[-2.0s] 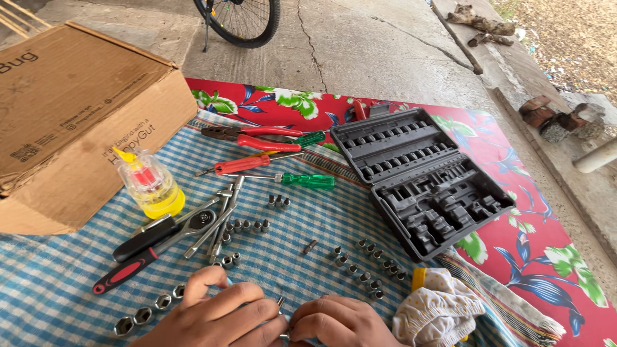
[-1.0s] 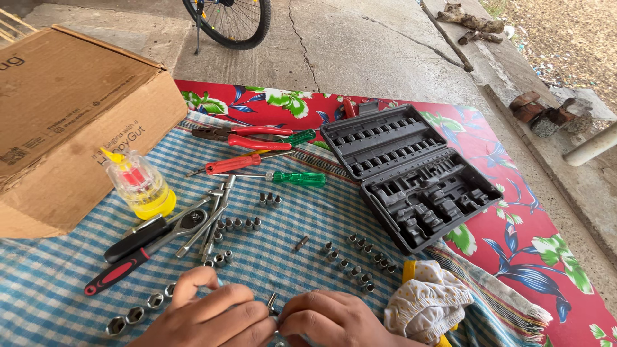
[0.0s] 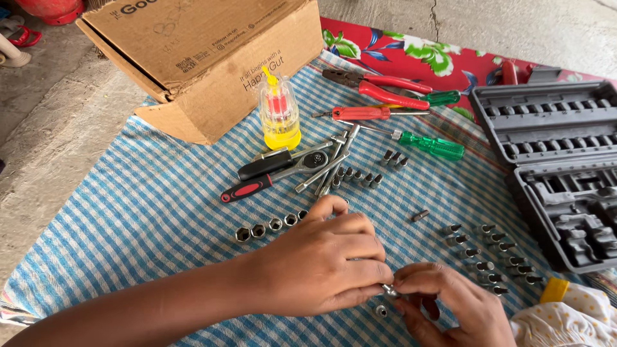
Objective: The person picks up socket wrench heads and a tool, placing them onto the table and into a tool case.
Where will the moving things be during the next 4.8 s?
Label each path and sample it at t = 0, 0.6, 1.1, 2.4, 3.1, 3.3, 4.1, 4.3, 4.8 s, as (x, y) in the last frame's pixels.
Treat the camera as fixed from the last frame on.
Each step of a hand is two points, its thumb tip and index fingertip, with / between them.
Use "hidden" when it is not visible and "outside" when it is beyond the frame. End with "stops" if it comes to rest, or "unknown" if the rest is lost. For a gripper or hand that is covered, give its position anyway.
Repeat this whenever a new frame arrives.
small chrome socket: (389, 289) (393, 287) (390, 286) (383, 294) (395, 281) (401, 274) (385, 213) hidden hidden
left hand: (380, 302)/(384, 282) (362, 251)/(360, 246) (364, 211)/(365, 201) (363, 204)/(357, 199) (378, 249)/(388, 237) (398, 287)/(404, 266) (383, 216)/(390, 207) (388, 202)/(391, 201) (378, 202)/(371, 198)
right hand: (402, 307)/(406, 289) (403, 302)/(405, 281) (400, 305)/(402, 281) (393, 310)/(395, 288) (404, 295)/(418, 277) (409, 291)/(422, 272) (421, 282)/(428, 259) (420, 284)/(423, 261) (417, 287)/(413, 274)

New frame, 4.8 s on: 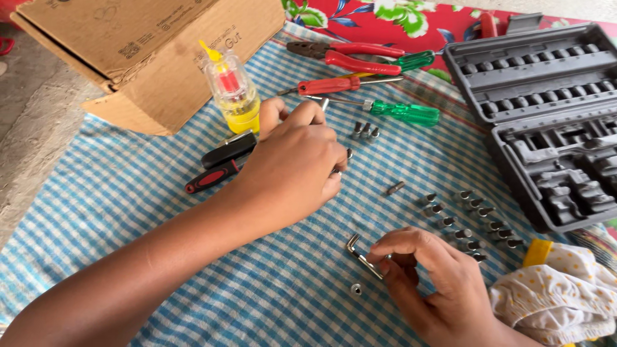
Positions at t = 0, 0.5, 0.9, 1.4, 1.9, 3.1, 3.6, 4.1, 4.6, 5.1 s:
chrome bit socket: hidden hidden hidden hidden (362, 275) (378, 260) (366, 274) (372, 263) (383, 261) (410, 217)
left hand: (338, 180)/(331, 176) (338, 166)/(327, 146) (336, 189)/(327, 179) (323, 328)/(311, 323) (336, 312)/(327, 306) (340, 301)/(336, 286) (342, 288)/(337, 269) (346, 277)/(341, 255) (347, 276)/(346, 253) (365, 346)/(406, 331)
right hand: (385, 264)/(378, 250) (381, 264)/(373, 249) (344, 314)/(345, 292) (369, 312)/(364, 289) (387, 279)/(384, 272) (403, 267)/(402, 258) (404, 268)/(393, 256) (406, 265)/(391, 251) (398, 265)/(393, 244) (429, 221)/(425, 203)

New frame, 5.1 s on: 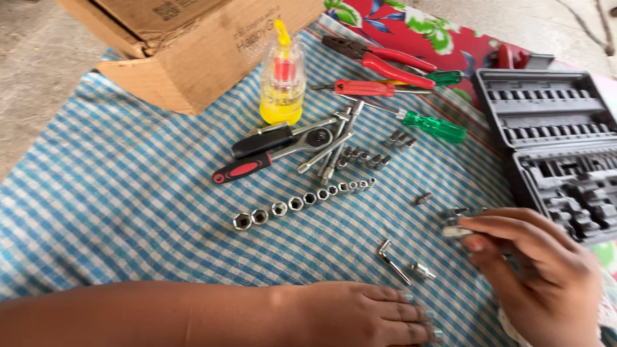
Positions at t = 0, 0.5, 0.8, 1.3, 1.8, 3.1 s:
small chrome socket: (422, 271) (422, 271) (419, 269) (468, 233) (392, 191) (421, 166)
chrome bit socket: (455, 231) (461, 238) (465, 242) (471, 249) stops
left hand: outside/(427, 337) outside outside outside (391, 346)/(427, 341) (398, 338)/(431, 336)
right hand: (471, 237)/(471, 220) (480, 233)/(469, 232) (429, 283)/(439, 271) (487, 241)/(493, 226) (407, 197)/(408, 181) (441, 177)/(413, 150)

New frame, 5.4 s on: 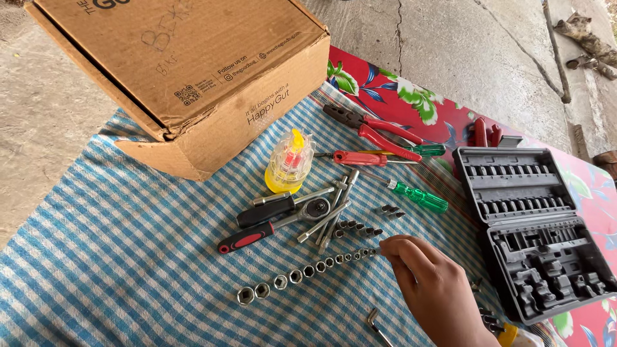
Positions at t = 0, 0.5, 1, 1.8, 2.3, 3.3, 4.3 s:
white and yellow dotted cloth: (521, 337) (521, 337) (521, 337) (521, 337) (492, 341) (476, 326) (495, 316)
right hand: (392, 259)/(388, 252) (389, 262)/(386, 260) (424, 273)/(423, 269) outside outside outside outside/(477, 343)

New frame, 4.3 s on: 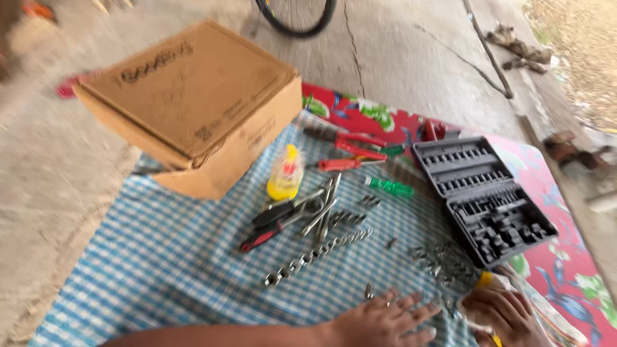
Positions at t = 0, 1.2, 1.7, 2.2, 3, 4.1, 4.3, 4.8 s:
black plastic tool case: (482, 199) (482, 199) (482, 199) (482, 199) (483, 218) (538, 301) stops
white and yellow dotted cloth: (490, 294) (491, 332) outside (500, 345) (519, 282) (401, 333) (386, 320) hidden
left hand: (407, 342)/(425, 326) outside outside/(427, 344) outside/(460, 343) outside (412, 318)/(418, 315) (378, 307)/(382, 309) (381, 312)/(377, 317)
right hand: (474, 333)/(469, 310) outside/(474, 326) outside/(479, 339) outside/(500, 342) (533, 279)/(524, 260) outside/(423, 336) outside/(396, 325) unknown

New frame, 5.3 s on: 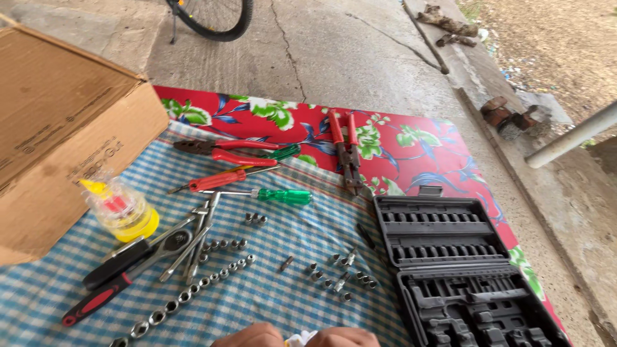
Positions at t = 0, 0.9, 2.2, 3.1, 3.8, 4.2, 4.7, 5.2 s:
left hand: (287, 334)/(280, 340) outside outside outside outside outside outside outside/(254, 344)

